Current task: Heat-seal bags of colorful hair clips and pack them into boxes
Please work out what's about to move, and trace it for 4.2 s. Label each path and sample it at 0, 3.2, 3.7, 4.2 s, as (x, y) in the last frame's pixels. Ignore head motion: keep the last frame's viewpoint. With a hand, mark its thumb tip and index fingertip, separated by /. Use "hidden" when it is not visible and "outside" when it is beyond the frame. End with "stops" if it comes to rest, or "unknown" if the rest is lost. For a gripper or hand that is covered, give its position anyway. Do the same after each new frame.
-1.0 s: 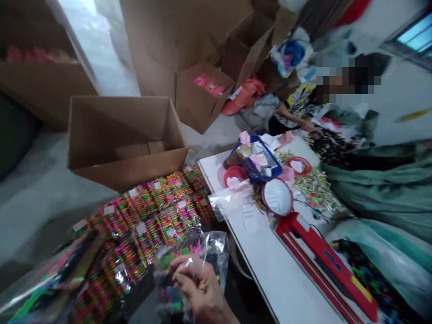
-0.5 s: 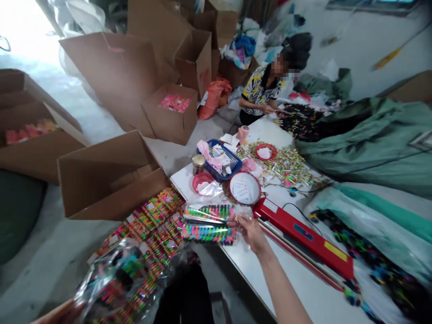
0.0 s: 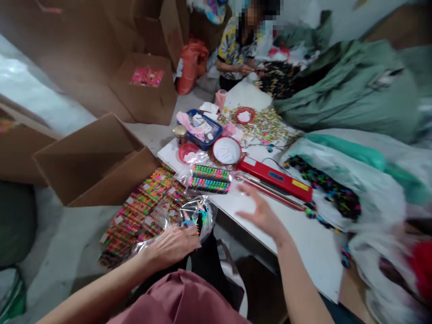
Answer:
bag of black hair clips with colored tips: (189, 219) (301, 228) (410, 236) (410, 236)
bag of black hair clips with green and pink tips: (209, 179) (209, 179) (209, 180) (251, 230)
clear plastic scrap: hidden (199, 175) (170, 188) hidden
left hand: (197, 247)/(193, 250) (204, 159)/(191, 154) (166, 174)/(158, 174) (250, 200)/(249, 199)
right hand: (233, 210)/(234, 188) (320, 238)/(320, 244) (232, 179)/(227, 181) (273, 216)/(269, 221)

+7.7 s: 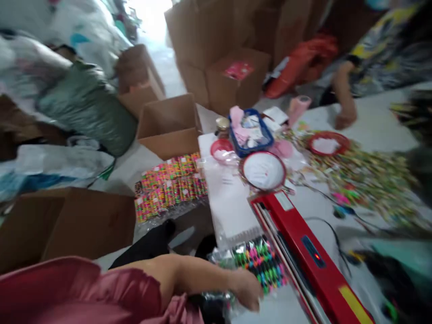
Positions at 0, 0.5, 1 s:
bag of black hair clips with green and pink tips: (255, 264) (102, 245) outside

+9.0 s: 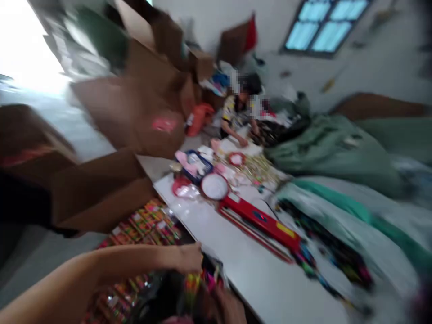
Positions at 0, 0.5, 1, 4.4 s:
bag of neon hair clips: (201, 286) (239, 291) (241, 276) hidden
left hand: (199, 269)/(196, 272) (240, 241)/(243, 243) (242, 226)/(241, 227) (194, 274)/(199, 267)
right hand: (213, 285)/(212, 275) (276, 268)/(269, 269) (276, 249)/(277, 257) (195, 275)/(194, 284)

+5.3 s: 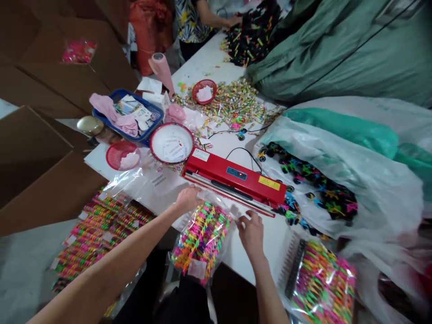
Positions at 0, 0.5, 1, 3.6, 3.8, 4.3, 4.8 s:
bag of neon hair clips: (201, 241) (200, 248) (211, 228) hidden (286, 263) stops
bag of neon hair clips: hidden hidden hidden (100, 248) (124, 291) (198, 255) (212, 237)
left hand: (202, 201)/(199, 193) (208, 195)/(204, 203) (205, 182)/(205, 184) (106, 275)/(118, 260) (128, 265)/(127, 271) (197, 204)/(199, 203) (209, 184)/(207, 187)
right hand: (238, 220)/(238, 221) (240, 217)/(241, 220) (254, 203)/(255, 204) (110, 269)/(111, 274) (134, 301)/(136, 304) (242, 225)/(240, 224) (249, 203)/(252, 207)

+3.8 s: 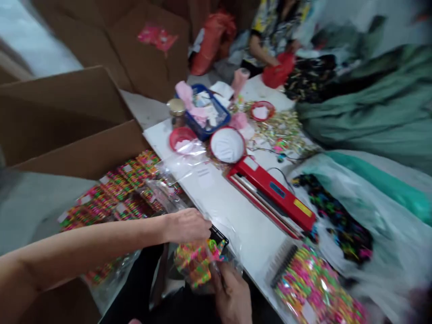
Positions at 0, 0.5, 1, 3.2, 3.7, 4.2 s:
bag of neon hair clips: (199, 257) (244, 250) (252, 239) hidden hidden hidden
left hand: (201, 237)/(200, 242) (245, 205)/(245, 205) (255, 192)/(251, 193) (76, 202)/(63, 200) (95, 276)/(94, 283) (140, 240)/(152, 235)
right hand: (212, 268)/(207, 272) (284, 238)/(281, 236) (287, 220)/(286, 225) unknown

